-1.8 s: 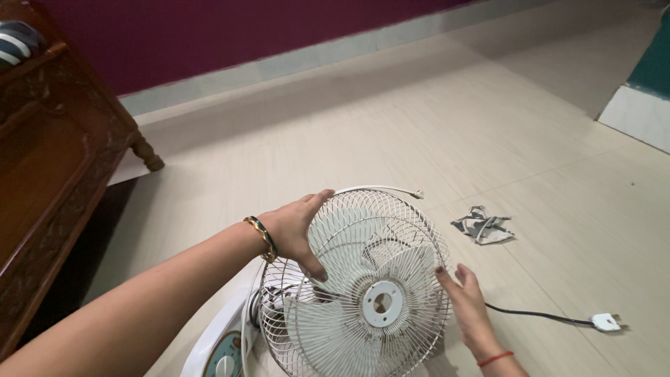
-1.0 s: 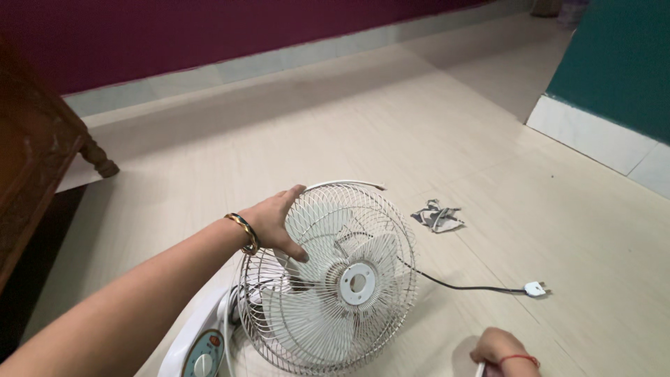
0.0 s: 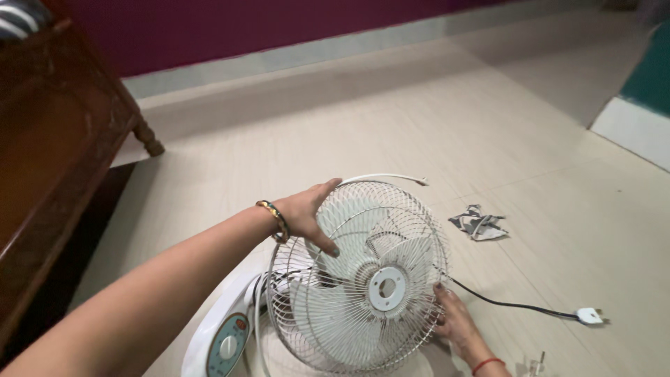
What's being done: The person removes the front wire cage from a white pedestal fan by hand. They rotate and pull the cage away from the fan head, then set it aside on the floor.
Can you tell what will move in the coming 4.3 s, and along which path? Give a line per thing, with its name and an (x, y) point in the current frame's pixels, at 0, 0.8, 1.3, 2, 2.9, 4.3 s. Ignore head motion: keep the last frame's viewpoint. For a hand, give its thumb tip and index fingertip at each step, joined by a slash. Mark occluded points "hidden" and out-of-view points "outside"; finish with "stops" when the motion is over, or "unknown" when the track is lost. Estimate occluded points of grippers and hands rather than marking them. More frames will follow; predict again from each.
right hand: (439, 286)/(429, 288) (440, 287)/(431, 291) (439, 285)/(431, 287) (451, 287)/(457, 288) (493, 286)/(494, 298) (464, 227)/(465, 236)

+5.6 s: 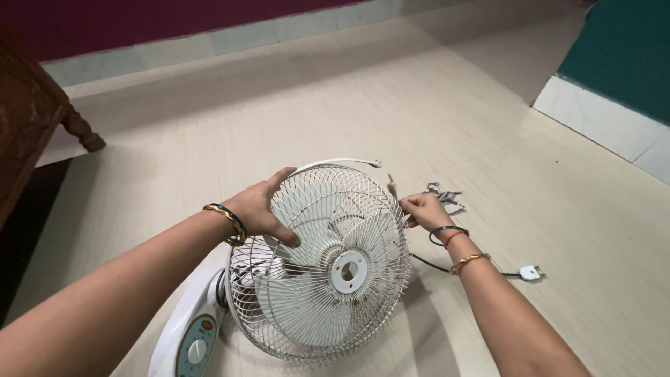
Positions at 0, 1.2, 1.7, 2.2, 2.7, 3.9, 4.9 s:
left hand: (293, 243)/(293, 168) (292, 242)/(293, 168) (293, 241)/(290, 167) (293, 240)/(292, 165) (297, 239)/(294, 165) (297, 241)/(291, 188) (297, 236)/(288, 177)
right hand: (401, 203)/(400, 212) (399, 211)/(394, 207) (390, 234)/(391, 198) (385, 270)/(402, 194) (381, 259)/(401, 194) (384, 247)/(398, 187) (387, 236)/(393, 191)

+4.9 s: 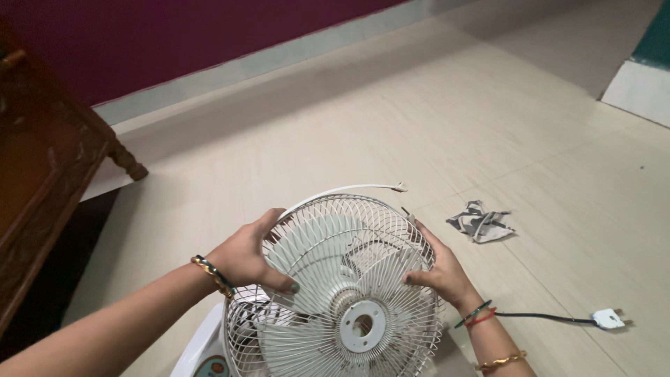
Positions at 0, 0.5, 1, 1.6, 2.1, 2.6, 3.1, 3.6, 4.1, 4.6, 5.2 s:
white plastic cage rim ring: (341, 188) (341, 186) (338, 188) (341, 192) (341, 189) (344, 176) (341, 168) (342, 183) (340, 193) stops
left hand: (291, 286)/(287, 214) (293, 285)/(290, 213) (341, 293)/(281, 207) (338, 246)/(315, 190) (304, 203)/(314, 199) (300, 197)/(310, 199) (298, 195)/(309, 202) (302, 200)/(309, 199) (303, 207)/(313, 204) (335, 265)/(307, 192) (331, 274)/(304, 198)

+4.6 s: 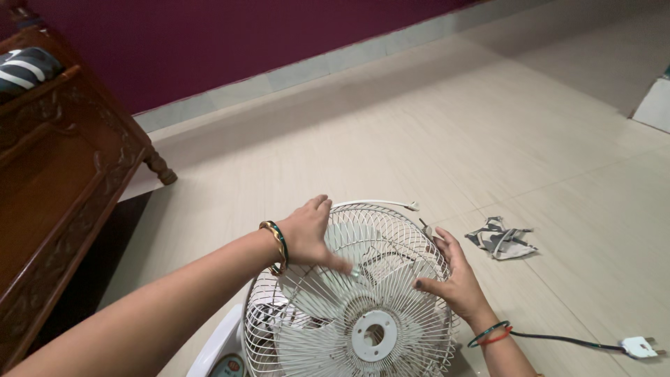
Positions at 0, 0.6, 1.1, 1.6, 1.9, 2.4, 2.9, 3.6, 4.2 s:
white wire fan cage: (352, 310) (348, 307) (347, 309) (346, 313) (337, 320) (335, 322) (335, 321) (344, 315) (345, 325)
white plastic cage rim ring: (359, 201) (356, 198) (357, 200) (351, 202) (349, 203) (351, 201) (336, 202) (343, 201) (338, 209)
left hand: (347, 273)/(323, 200) (343, 281)/(320, 205) (345, 283)/(323, 219) (339, 290)/(317, 220) (337, 291)/(314, 220) (335, 291)/(314, 218) (333, 285)/(310, 217) (337, 274)/(315, 221) (325, 262)/(317, 237)
right hand: (414, 283)/(438, 229) (405, 286)/(428, 227) (409, 279)/(432, 233) (414, 268)/(435, 225) (423, 248)/(436, 226) (454, 241)/(446, 236) (373, 333)/(432, 280) (379, 316)/(403, 263) (380, 318)/(403, 265)

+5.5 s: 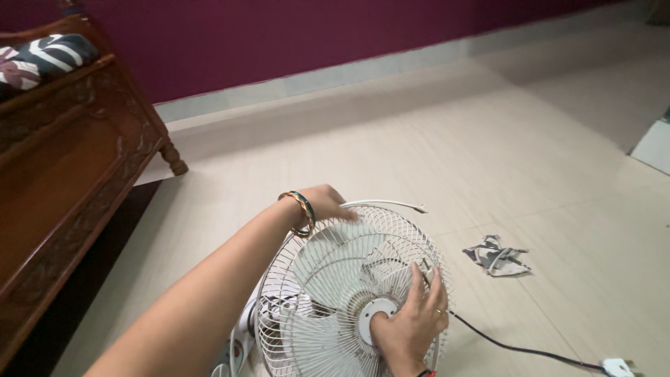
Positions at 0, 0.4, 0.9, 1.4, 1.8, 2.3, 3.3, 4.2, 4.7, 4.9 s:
white plastic cage rim ring: (368, 201) (368, 191) (382, 179) (392, 172) (396, 176) (399, 188) (390, 204) (397, 210) (395, 207) (402, 209)
left hand: (353, 220)/(341, 212) (348, 197)/(338, 202) (359, 184)/(357, 191) (370, 174)/(369, 182) (378, 179)/(377, 186) (377, 187)/(374, 195) (350, 200)/(347, 199) (370, 200)/(377, 204) stops

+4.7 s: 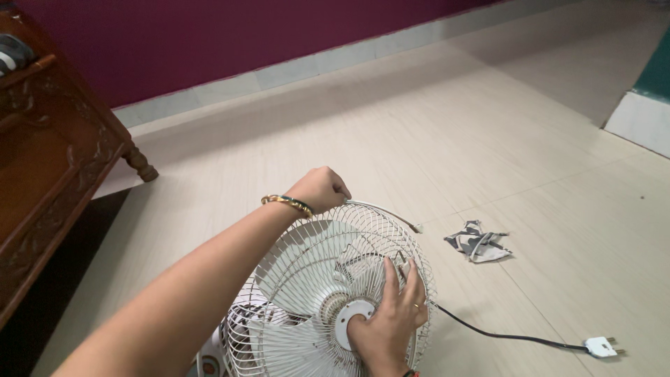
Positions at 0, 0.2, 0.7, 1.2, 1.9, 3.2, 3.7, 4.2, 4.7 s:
left hand: (338, 200)/(347, 197) (341, 198)/(348, 197) (341, 205)/(350, 198) (336, 198)/(349, 196) (356, 245)/(342, 197) (338, 267)/(345, 198) (335, 270)/(341, 198) (325, 270)/(334, 197) (320, 270)/(333, 197)

